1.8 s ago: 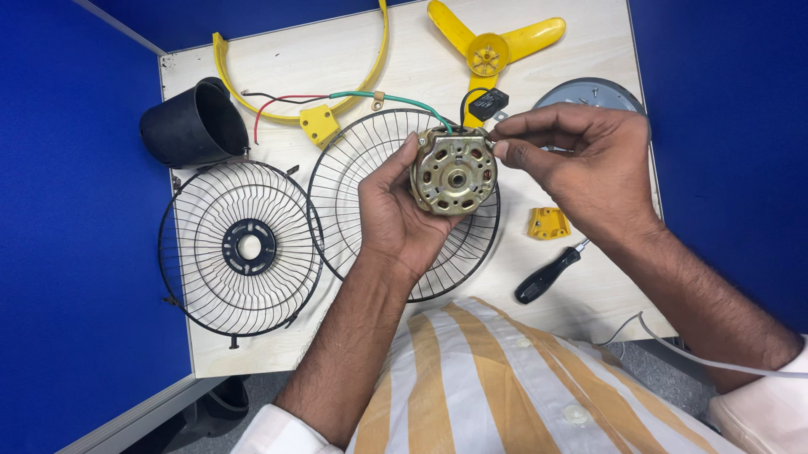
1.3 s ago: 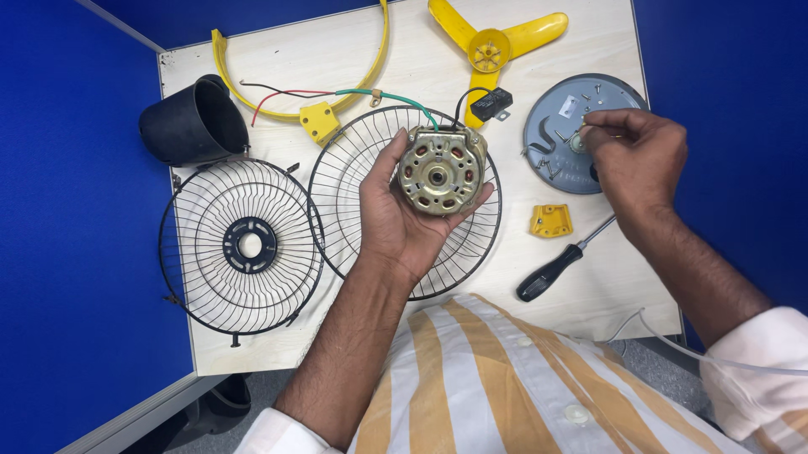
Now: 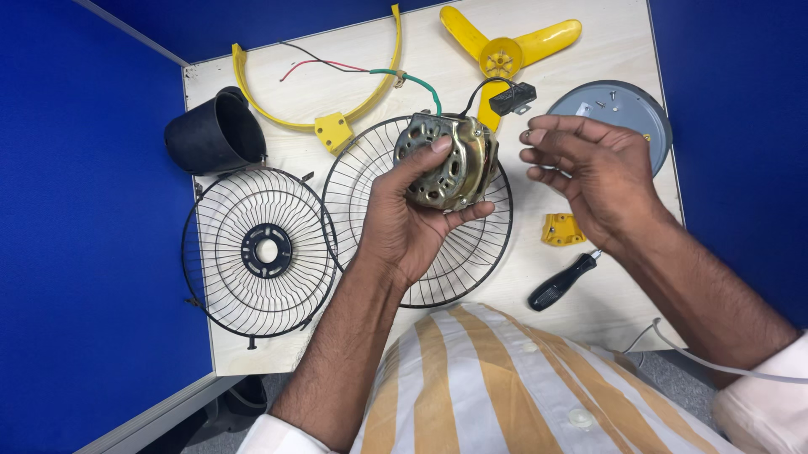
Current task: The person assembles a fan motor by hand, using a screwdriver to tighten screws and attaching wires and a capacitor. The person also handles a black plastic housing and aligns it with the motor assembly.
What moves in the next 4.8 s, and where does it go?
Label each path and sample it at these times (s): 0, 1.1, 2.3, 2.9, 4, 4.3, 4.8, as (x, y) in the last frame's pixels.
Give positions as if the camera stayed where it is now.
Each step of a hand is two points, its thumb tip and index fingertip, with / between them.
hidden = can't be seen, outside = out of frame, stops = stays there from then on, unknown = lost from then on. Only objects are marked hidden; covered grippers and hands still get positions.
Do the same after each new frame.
metal fan motor with wires and capacitor: (446, 161) (453, 154) (458, 140) (462, 147) (455, 144) (455, 139) (464, 139)
small metal nut: hidden (504, 122) (527, 119) (508, 128) stops
left hand: (437, 147)/(464, 138) (460, 146)/(450, 125) (467, 125)/(427, 92) (459, 127)/(424, 96) (468, 140)/(418, 101) (473, 145)/(417, 100) (465, 141)/(424, 93)
right hand: (545, 139)/(536, 130) (521, 129)/(524, 106) (544, 127)/(558, 97) (532, 132)/(548, 106) (525, 135)/(553, 93) (537, 133)/(548, 92) (531, 127)/(533, 108)

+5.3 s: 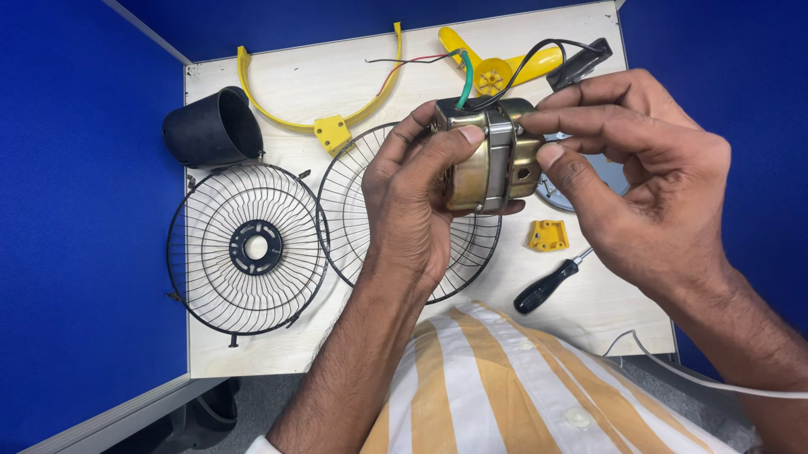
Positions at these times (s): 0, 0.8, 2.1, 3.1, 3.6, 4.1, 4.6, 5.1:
metal fan motor with wires and capacitor: (490, 155) (493, 157) (499, 158) (509, 162) (500, 158) stops
small metal nut: (519, 129) (525, 129) (534, 134) stops
left hand: (464, 137)/(453, 109) (469, 138)/(452, 110) (484, 142)/(459, 108) stops
right hand: (552, 158)/(539, 123) (559, 155)/(541, 124) (549, 147)/(545, 131) (560, 118)/(558, 117) (554, 153)/(553, 128) (550, 138)/(544, 120) (549, 140)/(547, 116) (556, 147)/(553, 128)

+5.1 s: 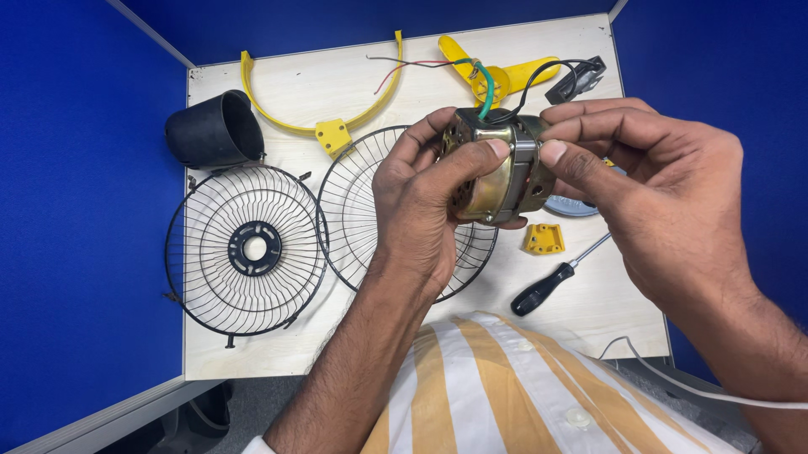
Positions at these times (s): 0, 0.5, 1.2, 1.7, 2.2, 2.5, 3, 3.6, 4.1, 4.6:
metal fan motor with wires and capacitor: (499, 165) (509, 170) (497, 170) (490, 165) (492, 179) (496, 169) (498, 172) (515, 158) (511, 107) (517, 102)
small metal nut: (539, 144) hidden hidden hidden hidden (546, 135) hidden hidden (576, 92) (582, 98)
left hand: (489, 150)/(463, 116) (501, 151)/(469, 112) (483, 152)/(461, 121) (475, 145)/(454, 117) (463, 152)/(476, 143) (478, 150)/(454, 122) (464, 146)/(487, 140) (505, 163)/(469, 133) (555, 150)/(463, 116) (553, 156)/(477, 121)
right hand: (555, 155)/(553, 136) (561, 132)/(555, 126) (546, 168)/(545, 137) (553, 164)/(549, 136) (575, 136)/(583, 121) (558, 140)/(571, 110) (586, 129)/(586, 109) (597, 112)/(603, 87) (600, 90)/(628, 54) (618, 93)/(627, 67)

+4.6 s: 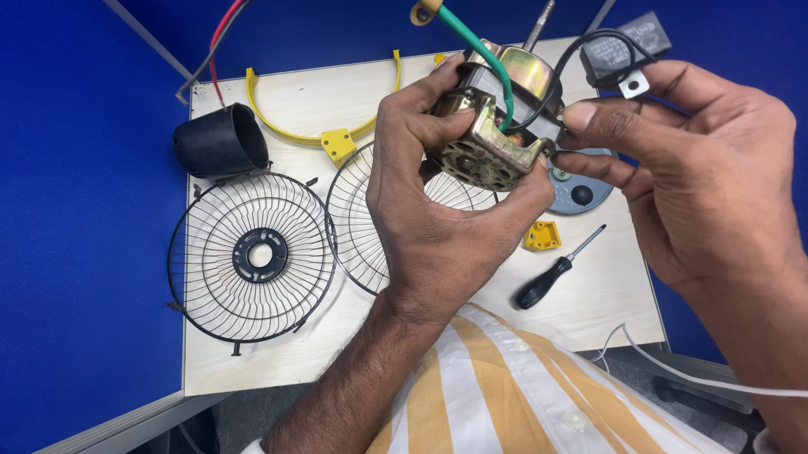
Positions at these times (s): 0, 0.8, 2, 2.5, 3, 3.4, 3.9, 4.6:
metal fan motor with wires and capacitor: (500, 119) (513, 120) (497, 141) (474, 155) (507, 164) (530, 184) (529, 167) (470, 170)
left hand: (535, 170)/(463, 136) (547, 171)/(468, 127) (522, 171)/(451, 128) (474, 150)/(428, 138) (486, 155)/(464, 155) (503, 213)/(475, 101) (540, 228)/(529, 115) (479, 196)/(454, 132)
right hand: (593, 112)/(601, 89) (617, 83)/(568, 104) (585, 122)/(553, 128) (544, 163)/(528, 133) (520, 188)/(535, 134) (576, 213)/(551, 129) (580, 194)/(558, 113) (588, 244)/(602, 252)

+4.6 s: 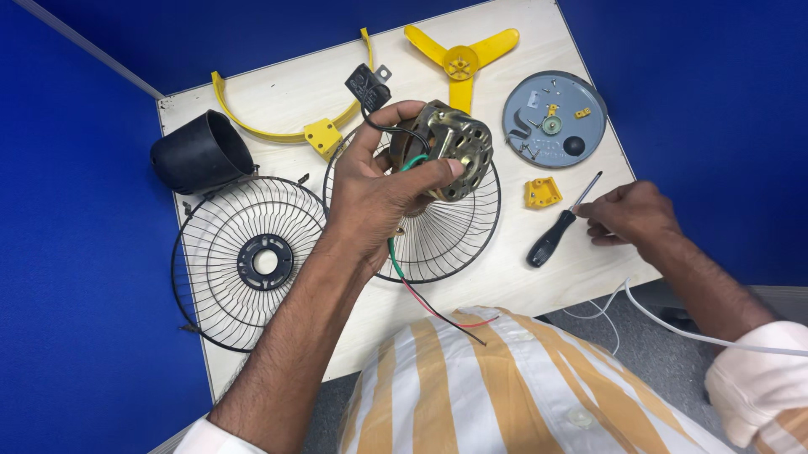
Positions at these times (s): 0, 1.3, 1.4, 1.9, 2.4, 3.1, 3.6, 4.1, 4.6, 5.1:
metal fan motor with wires and capacitor: (442, 151) (406, 149) stops
black-handled screwdriver: (566, 218) (522, 177) (521, 177) (521, 178) (524, 184) stops
left hand: (452, 175)/(422, 115) (427, 171)/(397, 111) (424, 172)/(392, 111) (428, 176)/(399, 113) (425, 181)/(401, 115) (426, 181)/(405, 119) stops
right hand: (580, 212)/(595, 218) (522, 203)/(517, 162) (523, 202)/(516, 162) (526, 205)/(521, 166) (534, 199)/(527, 177) (518, 218)/(533, 182) (528, 207)/(531, 178) (521, 211)/(525, 182) (532, 202)/(528, 182) (531, 209)/(532, 187)

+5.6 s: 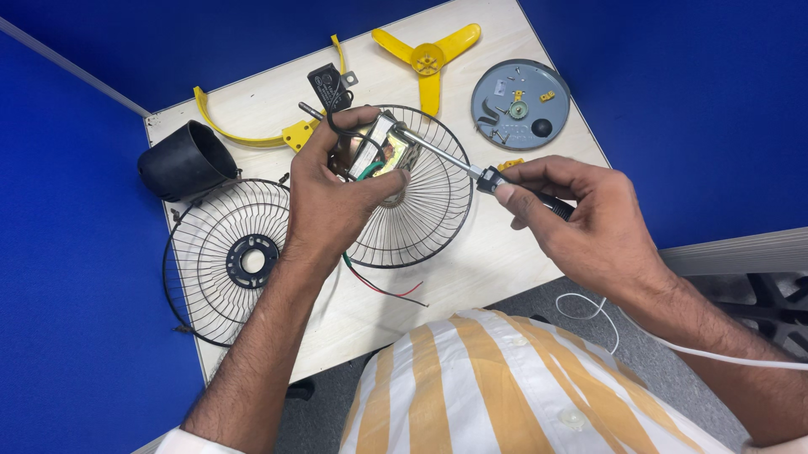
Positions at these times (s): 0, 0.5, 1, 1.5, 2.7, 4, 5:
metal fan motor with wires and capacitor: (376, 153) (376, 151) (377, 149) (376, 153) (377, 160) (379, 169) (381, 184)
black-handled screwdriver: (487, 179) (486, 179) (488, 177) (488, 179) (485, 190) (485, 195) (521, 177)
left hand: (402, 179)/(377, 118) (401, 181)/(377, 117) (403, 177)/(378, 116) (401, 179)/(376, 119) (404, 186)/(376, 118) (403, 193)/(381, 136) (399, 200)/(348, 154)
right hand: (503, 200)/(506, 178) (505, 197)/(505, 183) (504, 201)/(508, 184) (502, 203)/(503, 178) (500, 213)/(500, 188) (503, 200)/(492, 207) (525, 194)/(533, 180)

